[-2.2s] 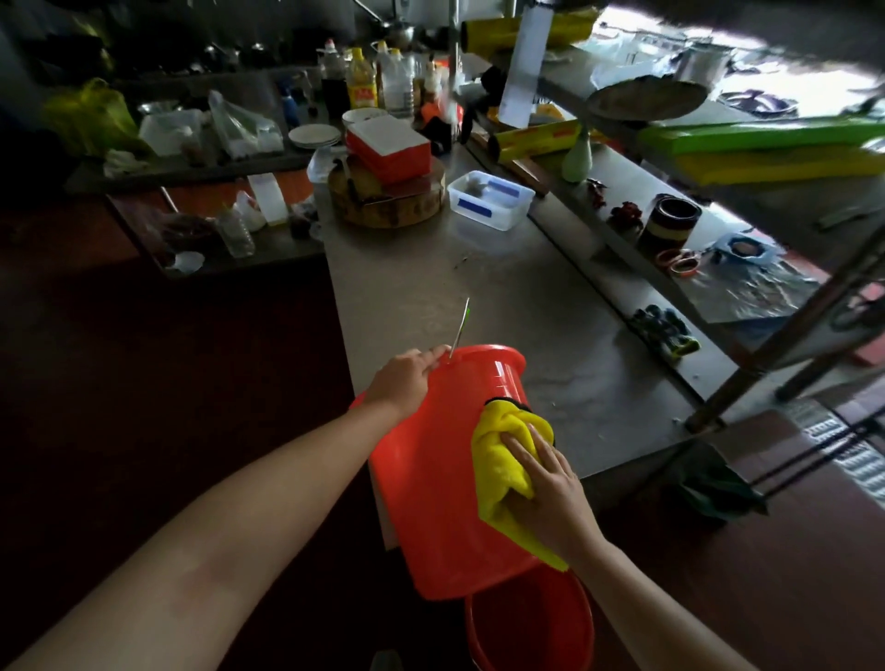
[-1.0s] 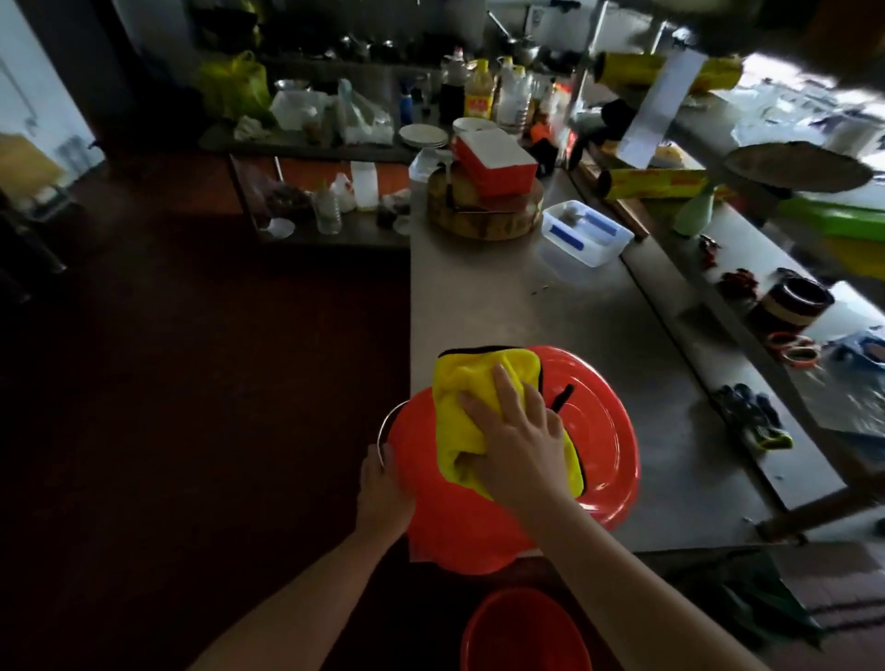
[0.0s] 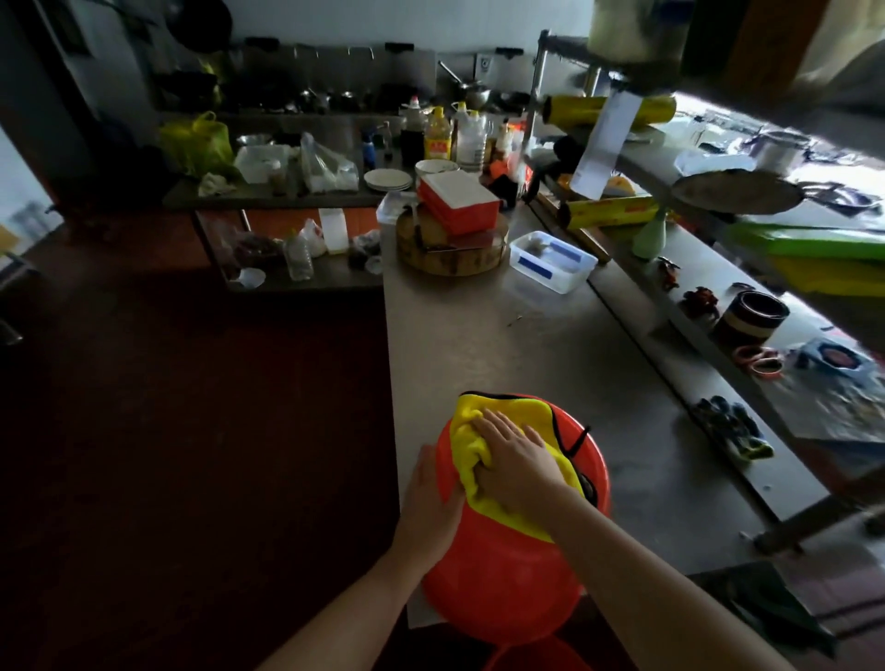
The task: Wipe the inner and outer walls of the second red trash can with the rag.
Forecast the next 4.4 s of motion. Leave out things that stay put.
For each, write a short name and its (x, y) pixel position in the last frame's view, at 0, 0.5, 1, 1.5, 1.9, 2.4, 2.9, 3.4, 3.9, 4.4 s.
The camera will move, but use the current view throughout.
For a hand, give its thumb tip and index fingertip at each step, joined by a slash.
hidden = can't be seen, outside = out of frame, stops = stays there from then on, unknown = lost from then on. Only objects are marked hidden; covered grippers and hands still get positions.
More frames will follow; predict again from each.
red plastic bucket: (514, 523) (547, 536) (564, 541) (558, 536) (561, 537) (563, 536) stops
yellow rag with black trim: (514, 459) (569, 467) (581, 478) (577, 482) (621, 494) (622, 498) (581, 513) (610, 522) (631, 530) (626, 545)
left hand: (467, 471)/(443, 437) (492, 499)/(461, 461) (522, 518)/(482, 465) (520, 521)/(481, 466) (533, 547)/(486, 466) (536, 555)/(486, 459) (525, 546)/(490, 460) (533, 552)/(487, 461) stops
right hand: (471, 464)/(475, 413) (514, 475)/(522, 414) (505, 465)/(520, 423) (501, 473)/(510, 431) (550, 476)/(563, 435) (550, 482)/(559, 438) (506, 507)/(514, 456) (535, 505)/(549, 457) (571, 517)/(586, 470) (571, 544)/(582, 489)

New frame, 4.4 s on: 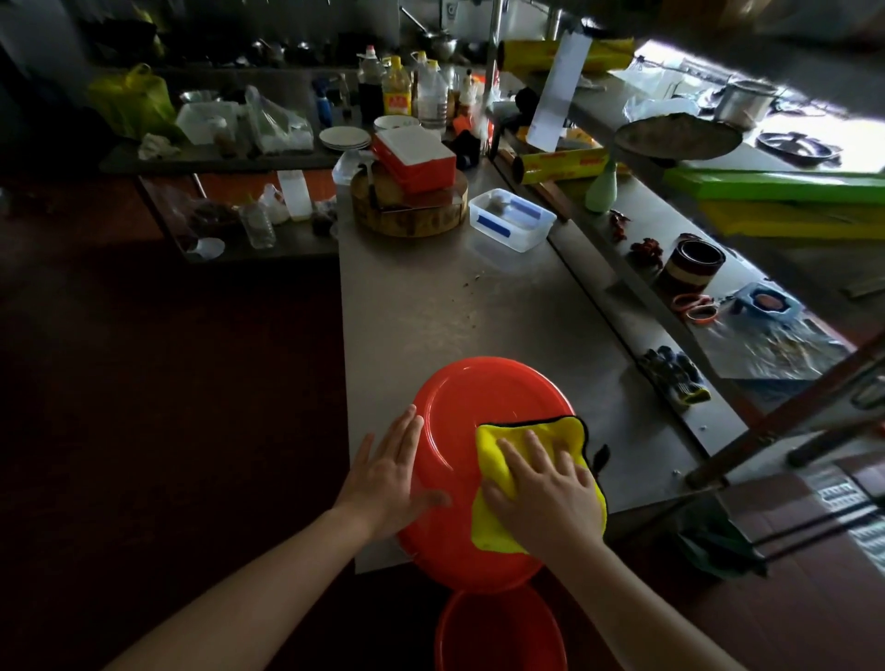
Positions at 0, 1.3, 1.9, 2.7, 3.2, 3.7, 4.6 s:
yellow rag with black trim: (536, 481) (518, 477) (520, 446) (520, 418) (540, 464) (550, 451) (504, 426)
right hand: (483, 483)/(502, 434) (454, 476)/(452, 439) (451, 429)/(456, 398) (458, 393)/(467, 368) (483, 444)/(490, 413) (501, 424)/(511, 395) (438, 407)/(436, 383)

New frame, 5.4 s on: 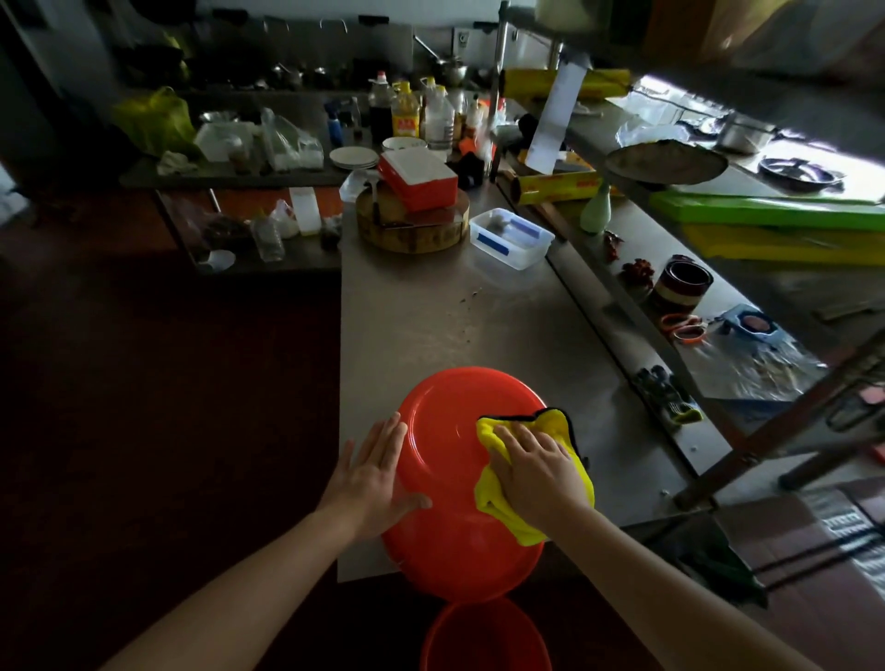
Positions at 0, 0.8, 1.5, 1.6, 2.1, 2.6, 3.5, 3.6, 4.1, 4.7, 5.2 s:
yellow rag with black trim: (532, 470) (480, 500) (467, 423) (484, 421) (526, 439) (522, 450) (443, 451) (439, 439) (471, 391) (526, 437) (497, 445)
left hand: (434, 494)/(398, 418) (418, 496)/(397, 418) (424, 489)/(400, 405) (425, 496)/(398, 412) (428, 496)/(396, 415) (433, 491)/(398, 411) (419, 503)/(400, 422) (419, 500)/(403, 434) (437, 490)/(390, 408) (451, 489)/(412, 411) (456, 456)/(431, 403)
right hand: (493, 452)/(498, 425) (424, 477)/(428, 445) (412, 387)/(417, 371) (433, 378)/(440, 363) (499, 402)/(501, 382) (499, 451)/(518, 419) (404, 449)/(408, 412) (399, 434)/(404, 402) (448, 375)/(451, 357) (500, 424)/(504, 398) (489, 438)/(495, 401)

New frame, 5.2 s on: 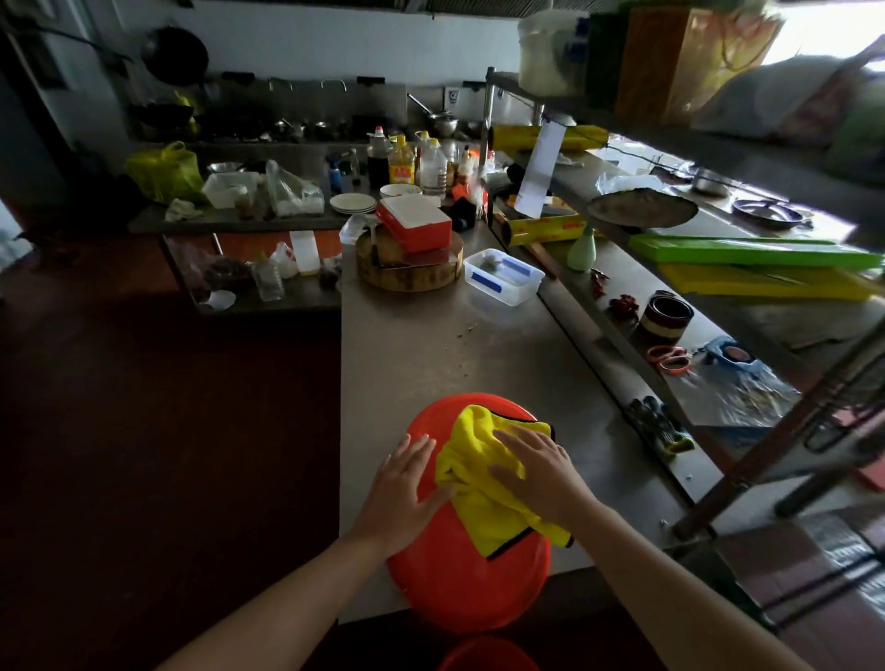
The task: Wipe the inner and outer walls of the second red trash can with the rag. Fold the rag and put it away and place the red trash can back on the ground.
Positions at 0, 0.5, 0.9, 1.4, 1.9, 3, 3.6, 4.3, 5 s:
yellow rag with black trim: (498, 475) (500, 462) (493, 456) (475, 417) (461, 391) (662, 379) (681, 505) (633, 483) (613, 548)
left hand: (459, 485)/(433, 434) (541, 542)/(513, 515) (507, 517)/(504, 497) (467, 420)/(459, 403) (474, 322)/(473, 308) (737, 283)/(720, 265) (717, 458)/(709, 453) (654, 493)/(652, 485) (625, 527)/(622, 519)
right hand: (489, 467)/(494, 431) (558, 499)/(547, 483) (557, 532)/(537, 499) (529, 442)/(508, 414) (481, 366)/(485, 314) (825, 304)/(810, 294) (786, 458)/(766, 451) (726, 486)/(708, 482) (674, 519)/(657, 517)

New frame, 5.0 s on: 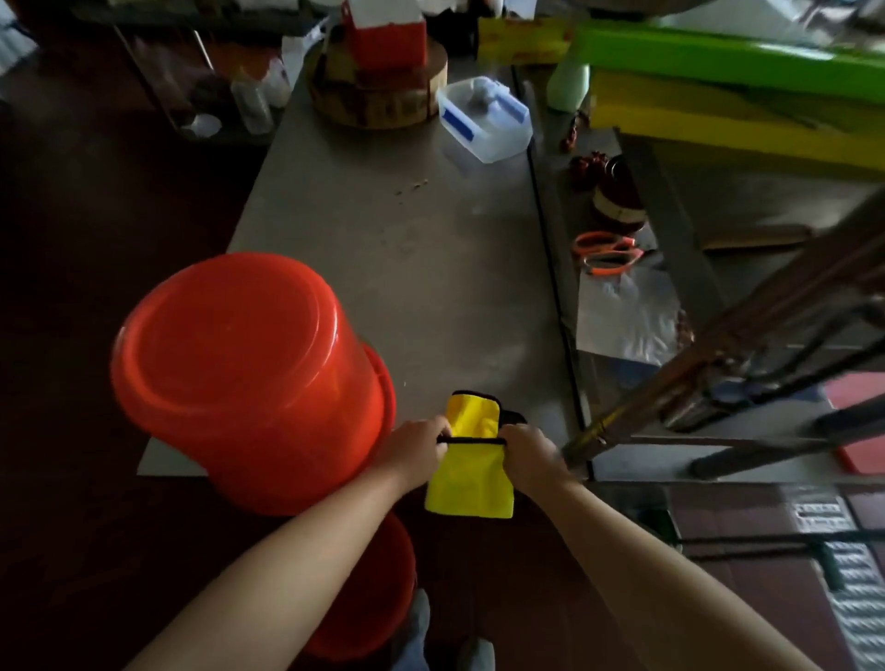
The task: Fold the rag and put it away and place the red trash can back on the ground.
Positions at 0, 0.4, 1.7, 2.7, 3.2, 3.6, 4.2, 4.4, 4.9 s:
red plastic bucket: (256, 380) (256, 380) (256, 380) (256, 380) (265, 390) (268, 388) (211, 363) (206, 405) (231, 433)
yellow rag with black trim: (472, 459) (476, 442) (479, 424) (467, 432) stops
left hand: (444, 445)/(450, 435) (457, 408)/(461, 394) (452, 480)/(455, 435) (224, 368)/(209, 311) (199, 339)/(193, 284) (217, 336)/(207, 273) (125, 381)/(51, 267) (30, 399)/(65, 346) (135, 399)/(140, 353)
right hand: (512, 449)/(499, 443) (506, 417)/(499, 390) (493, 478)/(492, 431) (334, 352)/(342, 307) (266, 337)/(316, 284) (258, 336)/(335, 274) (194, 310)/(276, 290) (196, 346)/(263, 327) (215, 377)/(251, 345)

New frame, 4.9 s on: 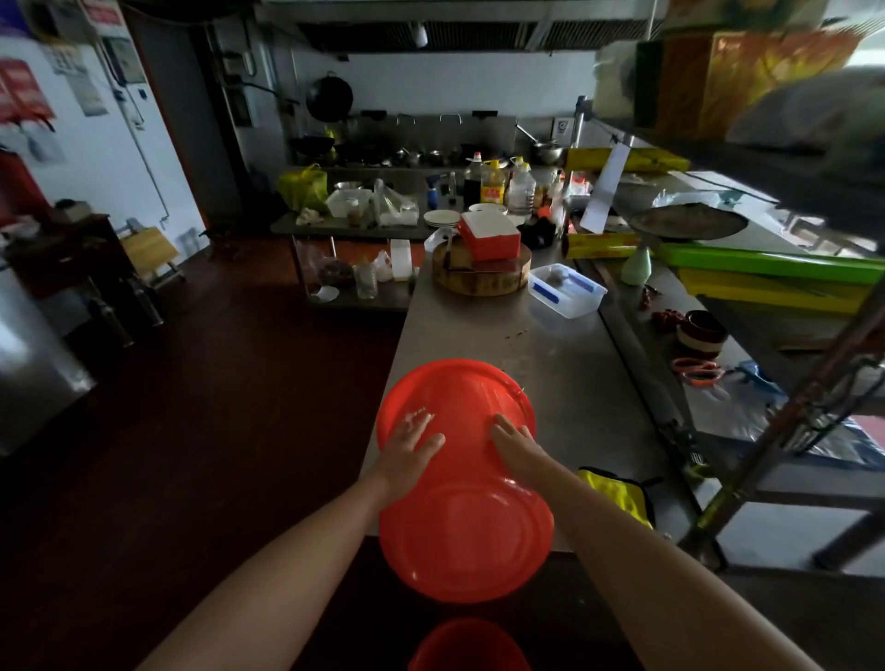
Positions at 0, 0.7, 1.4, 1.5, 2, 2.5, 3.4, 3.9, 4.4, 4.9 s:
red plastic bucket: (462, 480) (458, 501) (460, 525) (463, 535) (480, 647) outside outside outside outside outside
left hand: (440, 437)/(429, 413) (450, 465)/(427, 392) (457, 460)/(448, 438) (463, 473)/(456, 452) (465, 627)/(454, 590) outside/(526, 659) (673, 638)/(679, 658) outside outside outside
right hand: (490, 425)/(494, 411) (454, 465)/(482, 387) (470, 428)/(481, 430) (505, 413)/(517, 415) (582, 512)/(587, 524) (579, 619)/(580, 623) outside outside outside outside

